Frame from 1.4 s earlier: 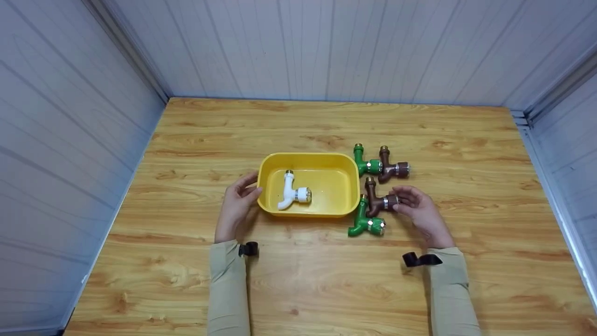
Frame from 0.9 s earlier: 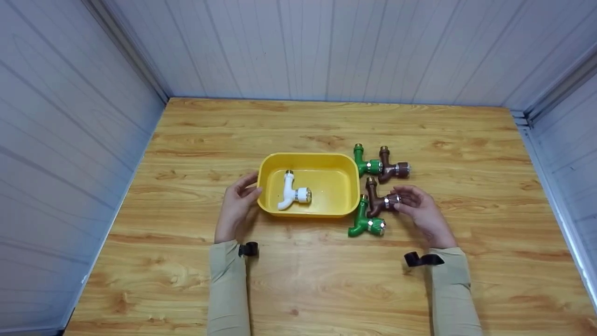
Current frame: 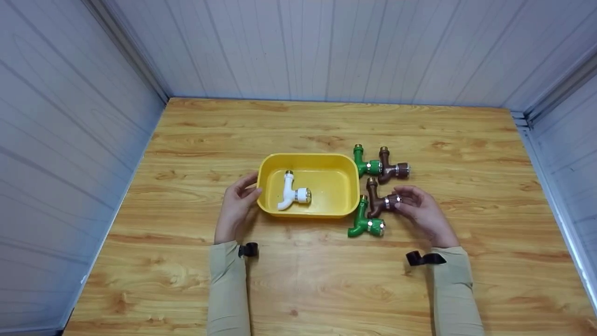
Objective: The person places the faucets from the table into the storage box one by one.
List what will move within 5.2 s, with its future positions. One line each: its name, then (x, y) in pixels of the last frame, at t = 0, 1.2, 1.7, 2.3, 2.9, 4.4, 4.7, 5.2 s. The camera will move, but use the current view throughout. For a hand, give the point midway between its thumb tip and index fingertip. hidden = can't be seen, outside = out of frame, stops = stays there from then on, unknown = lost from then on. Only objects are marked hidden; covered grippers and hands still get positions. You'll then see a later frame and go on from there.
right hand: (392, 197) (397, 196) (399, 196) (404, 196) (406, 195) (404, 190) (400, 190) (390, 189)

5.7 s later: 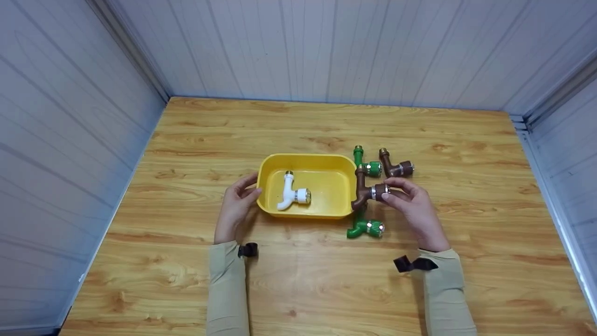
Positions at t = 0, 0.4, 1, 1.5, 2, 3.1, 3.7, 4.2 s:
brown faucet: (366, 193) (363, 190) (354, 189) (347, 190) (341, 191) (328, 193) (321, 195) (319, 196)
right hand: (381, 187) (378, 184) (366, 182) (360, 182) (354, 183) (337, 185) (329, 187) (325, 188)

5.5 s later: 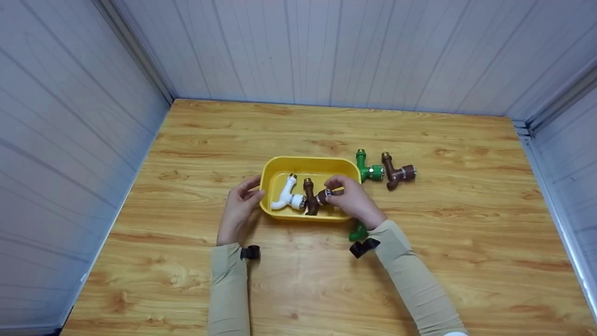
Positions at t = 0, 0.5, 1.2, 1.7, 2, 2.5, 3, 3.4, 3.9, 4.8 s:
right hand: (323, 190) (322, 182) (325, 177) (324, 178) (326, 178) (332, 177) (348, 174) (358, 174) (370, 180) (380, 199)

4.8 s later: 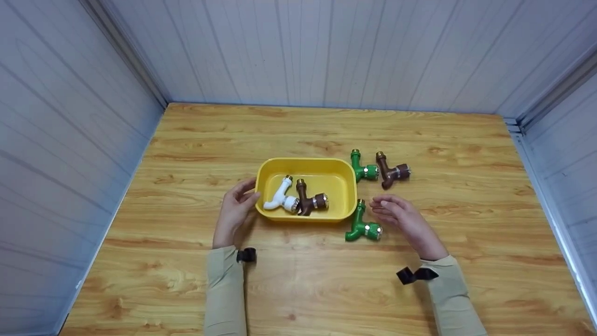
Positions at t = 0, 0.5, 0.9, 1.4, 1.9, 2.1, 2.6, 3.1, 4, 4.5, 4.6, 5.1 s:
right hand: (375, 198) (374, 206) (369, 210) (367, 217) (367, 221) (367, 222) (367, 224) (368, 221) (370, 221) (371, 220) (371, 220) (374, 217)

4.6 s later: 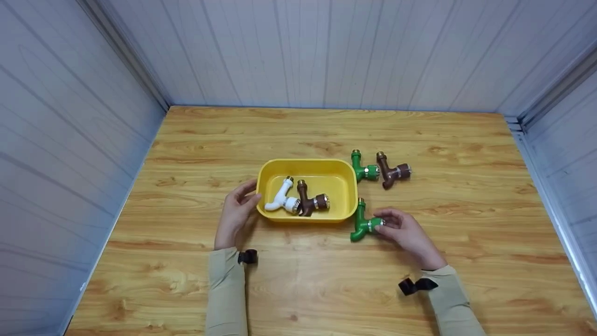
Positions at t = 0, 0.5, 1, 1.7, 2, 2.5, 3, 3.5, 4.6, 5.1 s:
green faucet: (365, 226) (367, 224) (374, 221) (378, 211) (374, 208) (363, 207) (355, 203) (347, 202) (337, 201) (334, 199)
right hand: (372, 220) (375, 217) (384, 214) (389, 206) (385, 204) (374, 202) (365, 198) (358, 196) (347, 194) (344, 194)

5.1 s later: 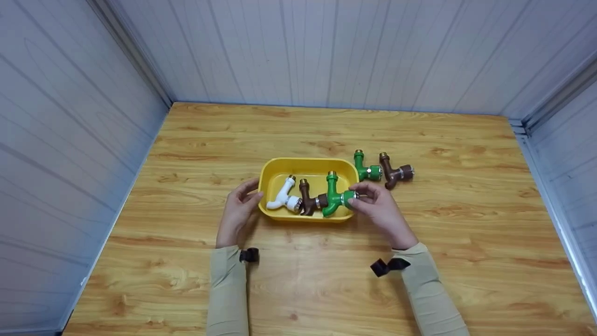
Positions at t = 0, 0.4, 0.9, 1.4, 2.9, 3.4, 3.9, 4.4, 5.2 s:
green faucet: (336, 199) (332, 197) (329, 194) (328, 192) (317, 193) stops
right hand: (346, 194) (342, 191) (339, 188) (339, 187) (326, 185) (323, 182) (320, 181) (319, 180) (325, 173)

